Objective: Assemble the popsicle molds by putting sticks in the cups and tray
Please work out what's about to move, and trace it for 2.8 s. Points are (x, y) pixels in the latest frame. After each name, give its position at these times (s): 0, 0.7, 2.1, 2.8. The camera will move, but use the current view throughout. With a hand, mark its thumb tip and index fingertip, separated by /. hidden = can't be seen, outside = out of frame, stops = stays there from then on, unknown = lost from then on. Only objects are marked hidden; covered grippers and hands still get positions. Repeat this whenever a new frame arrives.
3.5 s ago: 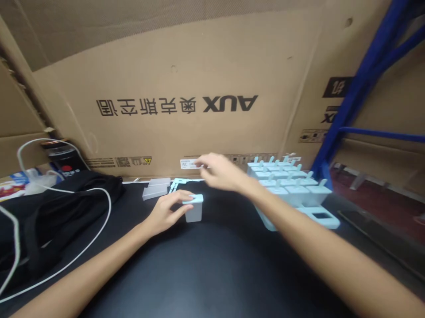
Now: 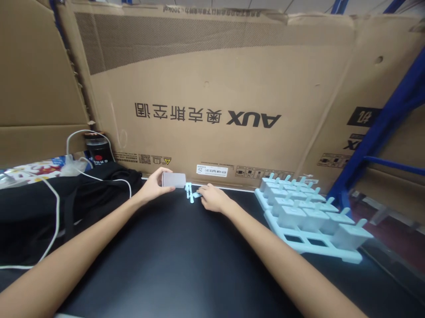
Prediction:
translucent popsicle cup: (174, 180) (195, 203) (174, 194) (196, 202)
light blue slotted lid: (197, 195) (213, 189) (180, 192) (202, 193)
light blue popsicle stick: (191, 194) hidden (188, 192) (212, 172)
left hand: (175, 189)/(171, 175) (197, 215)/(194, 197) (183, 195)/(186, 188) (196, 206)/(199, 185)
right hand: (202, 198)/(198, 195) (214, 191)/(217, 191) (190, 196)/(193, 193) (215, 179)/(215, 184)

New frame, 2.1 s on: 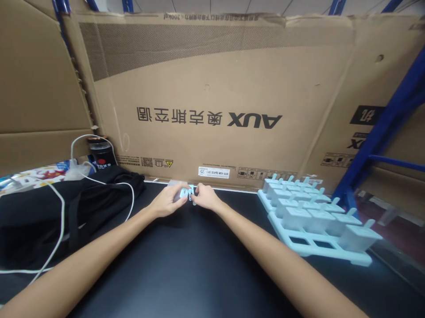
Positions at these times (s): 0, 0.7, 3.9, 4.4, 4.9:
translucent popsicle cup: (178, 196) (200, 204) (335, 236) stops
light blue slotted lid: (184, 193) (205, 195) (337, 228) stops
light blue popsicle stick: (192, 193) (215, 173) (342, 220) stops
left hand: (187, 197)/(189, 190) (200, 208)/(203, 187) (170, 188)/(169, 178) (174, 194)/(171, 187) (185, 192)/(180, 177)
right hand: (194, 197)/(196, 194) (218, 181)/(219, 185) unknown

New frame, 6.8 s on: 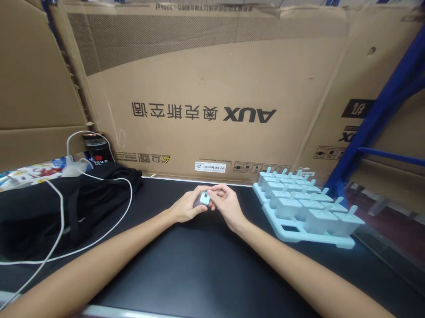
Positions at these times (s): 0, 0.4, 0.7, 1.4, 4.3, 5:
translucent popsicle cup: (199, 200) (199, 202) (202, 201) (213, 203) (287, 219) (251, 220)
light blue slotted lid: (205, 199) (205, 200) (208, 200) (214, 195) (289, 211) (252, 212)
light blue popsicle stick: hidden hidden (223, 193) (222, 179) hidden hidden
light blue popsicle tray: (308, 227) (308, 227) (308, 227) (308, 227) (308, 227) (269, 226)
left hand: (208, 206)/(212, 189) (208, 205)/(210, 197) (209, 206)/(212, 195) (212, 207)/(207, 193) (222, 229)/(224, 225) (248, 232)/(252, 220)
right hand: (209, 190)/(213, 190) (211, 195)/(212, 191) (224, 200)/(225, 191) (220, 185)/(218, 182) unknown

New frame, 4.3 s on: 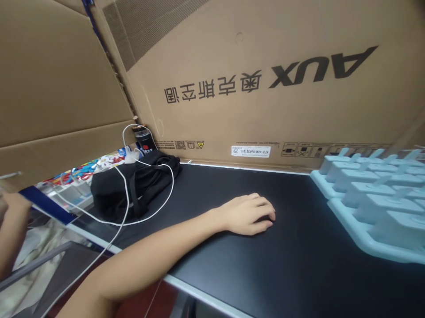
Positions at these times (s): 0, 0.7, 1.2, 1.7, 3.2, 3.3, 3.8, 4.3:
translucent popsicle cup with blue lid: hidden hidden (352, 212) (330, 188) hidden hidden hidden hidden
light blue popsicle stick: hidden hidden (361, 197) (337, 170) hidden hidden hidden hidden
translucent popsicle cup: hidden hidden (320, 216) (300, 187) hidden hidden hidden hidden
light blue slotted lid: hidden hidden (318, 207) (300, 177) hidden hidden hidden hidden
light blue popsicle stick: hidden hidden (322, 199) (305, 168) hidden hidden hidden hidden
translucent popsicle cup: (398, 231) (318, 222) (284, 218) (273, 186) hidden hidden hidden hidden
light blue slotted lid: (406, 220) (319, 212) (283, 208) (273, 176) hidden hidden hidden hidden
light blue popsicle stick: hidden hidden (285, 200) (276, 168) hidden hidden hidden hidden
light blue popsicle tray: (385, 231) (335, 229) (307, 228) (298, 196) (387, 189) (387, 189) (382, 185) (382, 185)
light blue popsicle tray: (365, 185) (365, 185) (365, 185) (394, 194) hidden hidden outside outside
left hand: (271, 226)/(273, 221) (313, 237)/(319, 221) (269, 223)/(268, 212) (261, 191)/(262, 187) (355, 215)/(335, 185) (356, 215)/(334, 185) (331, 218)/(322, 200) (258, 191)/(256, 191)

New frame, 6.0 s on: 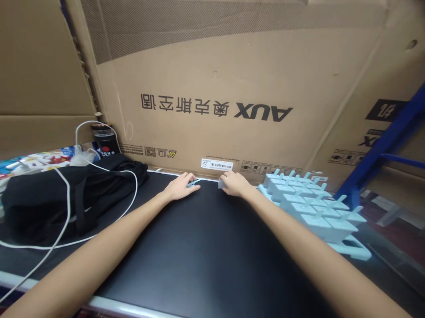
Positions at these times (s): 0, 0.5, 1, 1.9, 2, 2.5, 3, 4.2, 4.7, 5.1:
translucent popsicle cup: (222, 184) (220, 185) (241, 186) (250, 187) stops
light blue slotted lid: (191, 185) (183, 183) (196, 188) (209, 190) (209, 191) (209, 193) (210, 193) (207, 188) stops
light blue popsicle stick: (196, 181) (191, 179) (214, 185) (224, 183) (224, 183) (224, 183) (224, 183) (224, 183) hidden hidden
popsicle mold with blue lid and stick: (341, 230) (341, 230) (341, 230) (341, 230) (341, 230) (339, 230) (340, 231) (381, 206) (225, 177) (220, 175)
left hand: (198, 187)/(196, 182) (190, 184)/(189, 180) (202, 189)/(204, 189) (210, 190)/(210, 186) (209, 190)/(209, 185) (208, 194)/(208, 190) (208, 196)/(209, 192) (206, 191)/(206, 187) (202, 188)/(203, 187) (202, 188)/(203, 186)
right hand: (224, 188)/(221, 180) (229, 188)/(224, 184) (247, 192)/(245, 188) (332, 236)/(351, 231) (327, 236)/(347, 240) (320, 232)/(342, 240) (322, 233)/(339, 239) (354, 213)/(367, 208) (219, 184)/(226, 174) (218, 179)/(224, 170)

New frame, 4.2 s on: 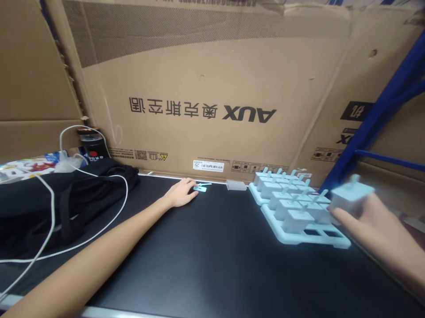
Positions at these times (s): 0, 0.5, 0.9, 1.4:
popsicle mold with blue lid and stick: (349, 198) (215, 178) (211, 176) (207, 176)
right hand: (329, 205)/(340, 200) (210, 184)/(217, 175) (208, 180)/(215, 171) (203, 181)/(210, 172)

